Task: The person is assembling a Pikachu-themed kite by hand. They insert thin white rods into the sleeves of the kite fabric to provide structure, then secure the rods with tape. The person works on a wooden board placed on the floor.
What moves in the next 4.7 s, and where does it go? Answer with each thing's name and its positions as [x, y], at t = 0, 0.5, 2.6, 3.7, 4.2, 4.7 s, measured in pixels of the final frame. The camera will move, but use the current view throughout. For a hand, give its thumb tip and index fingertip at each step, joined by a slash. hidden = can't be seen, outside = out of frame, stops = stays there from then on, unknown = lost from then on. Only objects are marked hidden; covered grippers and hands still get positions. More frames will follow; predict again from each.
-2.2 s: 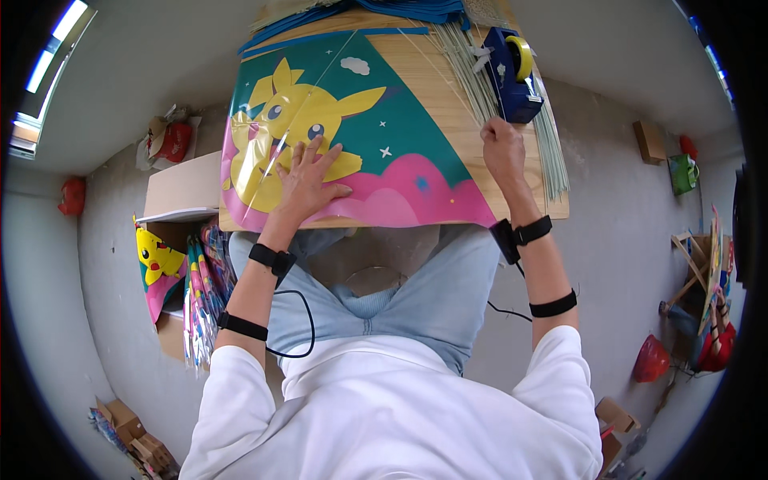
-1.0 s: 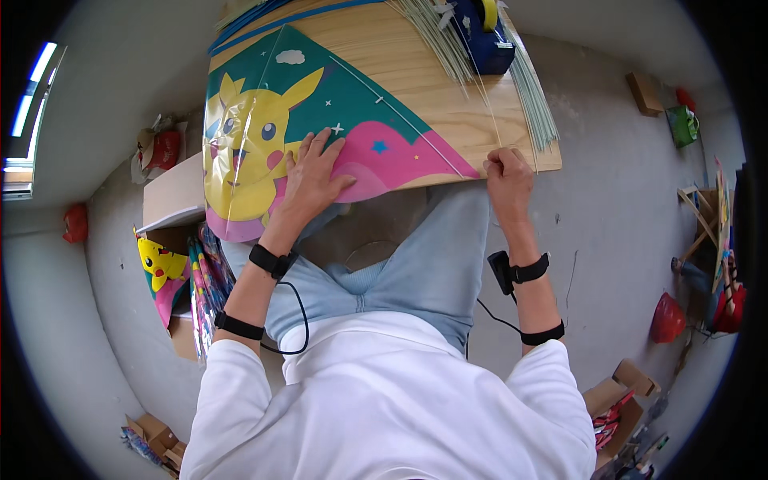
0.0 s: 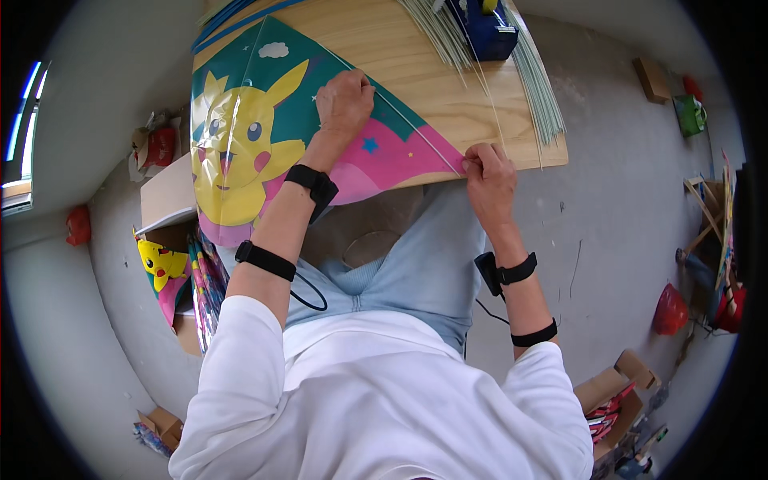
left hand: [371, 87]/[363, 88] [361, 81]/[354, 85] [357, 80]/[350, 84] [359, 85]/[355, 85] [365, 86]/[361, 85] [367, 86]/[362, 86]

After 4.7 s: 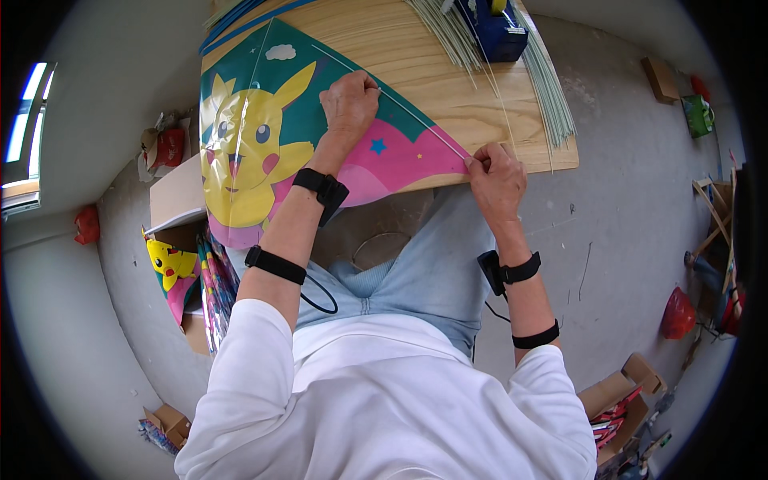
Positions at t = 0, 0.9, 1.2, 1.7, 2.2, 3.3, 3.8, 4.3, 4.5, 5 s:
thin white rod: hidden hidden hidden hidden hidden [428, 94] [376, 126] [351, 143] [362, 142] [338, 143]
left hand: [375, 89]/[371, 88] [374, 88]/[370, 88] [373, 91]/[370, 91] [366, 139]/[361, 134] [347, 178]/[343, 174] [443, 118]/[442, 120] [367, 117]/[366, 121] [347, 139]/[347, 143] [358, 137]/[357, 142] [334, 141]/[336, 144]
right hand: [472, 161]/[480, 163] [476, 162]/[480, 162] [476, 161]/[481, 163] [463, 93]/[470, 90] [442, 44]/[448, 43] [490, 213]/[489, 215] [513, 121]/[521, 120] [497, 130]/[497, 129] [494, 91]/[494, 89] [480, 26]/[483, 23]

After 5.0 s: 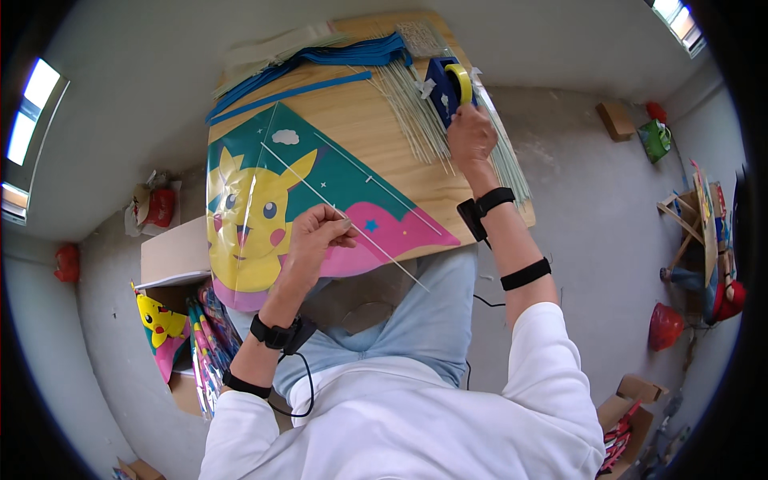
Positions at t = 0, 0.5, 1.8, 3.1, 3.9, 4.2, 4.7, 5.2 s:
thin white rod: [348, 221] [362, 220] [482, 218] hidden hidden hidden hidden hidden
long strip of clear tape: hidden [485, 112] [517, 248] [507, 236] [376, 182] [368, 178] [371, 169] [366, 169]
left hand: [345, 219]/[347, 222] [361, 220]/[361, 222] [476, 194]/[475, 197] [484, 143]/[479, 141] [258, 104]/[257, 96] [252, 107]/[250, 101] [279, 106]/[277, 99] [253, 86]/[253, 79]
right hand: [457, 117]/[460, 113] [487, 110]/[488, 114] [533, 317]/[533, 314] [522, 316]/[523, 314] [467, 253]/[467, 251] [461, 238]/[463, 241] [450, 230]/[459, 233] [463, 212]/[464, 218]

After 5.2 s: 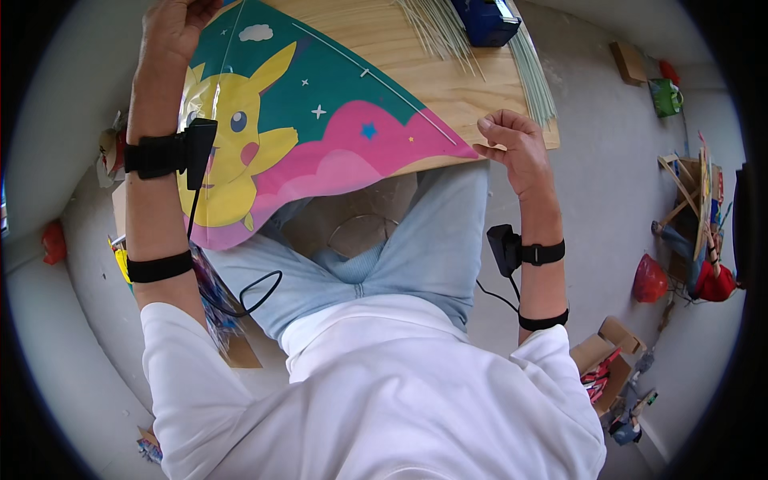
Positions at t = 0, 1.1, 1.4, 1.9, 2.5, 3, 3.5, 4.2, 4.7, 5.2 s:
long strip of clear tape: [358, 60] [356, 63] [361, 63] [369, 67] [374, 74] stops
left hand: outside outside outside [260, 1]/outside [279, 15]/[275, 8] [274, 13]/[269, 7] [282, 21]/[278, 14] [292, 23]/[285, 18] [291, 26]/[279, 27] [310, 55]/[294, 27]
right hand: [483, 120]/[483, 127] [465, 123]/[465, 128] [471, 125]/[471, 131] [465, 140]/[476, 148] [464, 141]/[473, 149] stops

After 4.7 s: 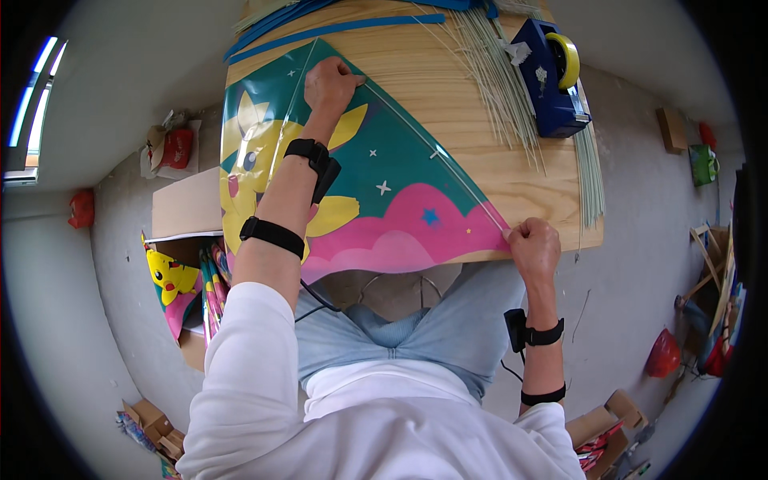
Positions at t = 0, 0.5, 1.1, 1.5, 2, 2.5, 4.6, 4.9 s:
short piece of clear tape: hidden hidden hidden hidden hidden hidden [580, 118] [577, 139]
left hand: [358, 80]/[346, 78] [376, 119]/[363, 84] [360, 109]/[359, 80] [360, 111]/[363, 85] [360, 109]/[368, 85] [389, 142]/[395, 109] [374, 236]/[372, 218] [372, 234]/[371, 218]
right hand: [509, 231]/[520, 238] [508, 230]/[520, 236] [450, 132]/[454, 128] [373, 84]/[375, 81] [435, 129]/[434, 128] [423, 122]/[422, 120] [574, 94]/[572, 98] [577, 125]/[572, 128]

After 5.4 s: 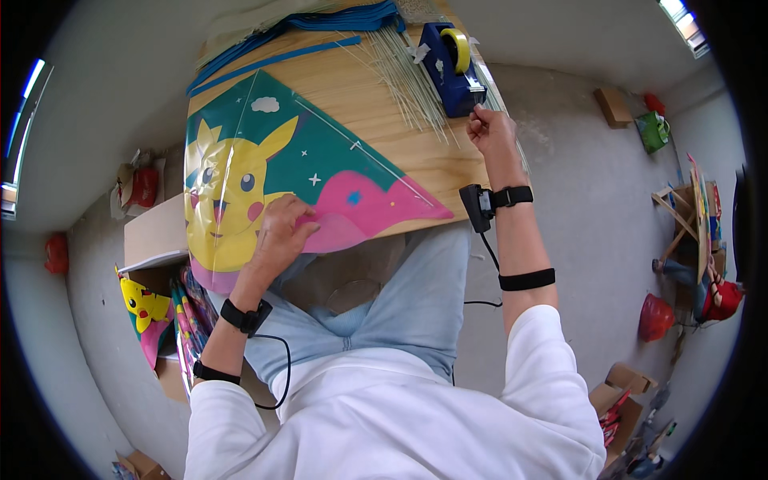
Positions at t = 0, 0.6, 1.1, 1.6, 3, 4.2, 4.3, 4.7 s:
short piece of clear tape: [476, 106] [395, 140] [358, 146] [359, 146] [352, 143] stops
short piece of clear tape: hidden hidden hidden hidden [475, 83] [474, 121] [449, 122] [354, 137]
left hand: [314, 226]/[309, 214] [320, 226]/[311, 210] [366, 216]/[351, 189] [371, 213]/[359, 176] [361, 222]/[344, 199] [343, 243]/[334, 223] [339, 234]/[328, 216] [339, 205]/[328, 185]
right hand: [476, 104]/[477, 109] [400, 145]/[402, 147] [366, 146]/[374, 143] [373, 143]/[382, 139] [475, 78]/[481, 84] [472, 128]/[472, 130] [447, 118]/[448, 122] [353, 133]/[359, 130]

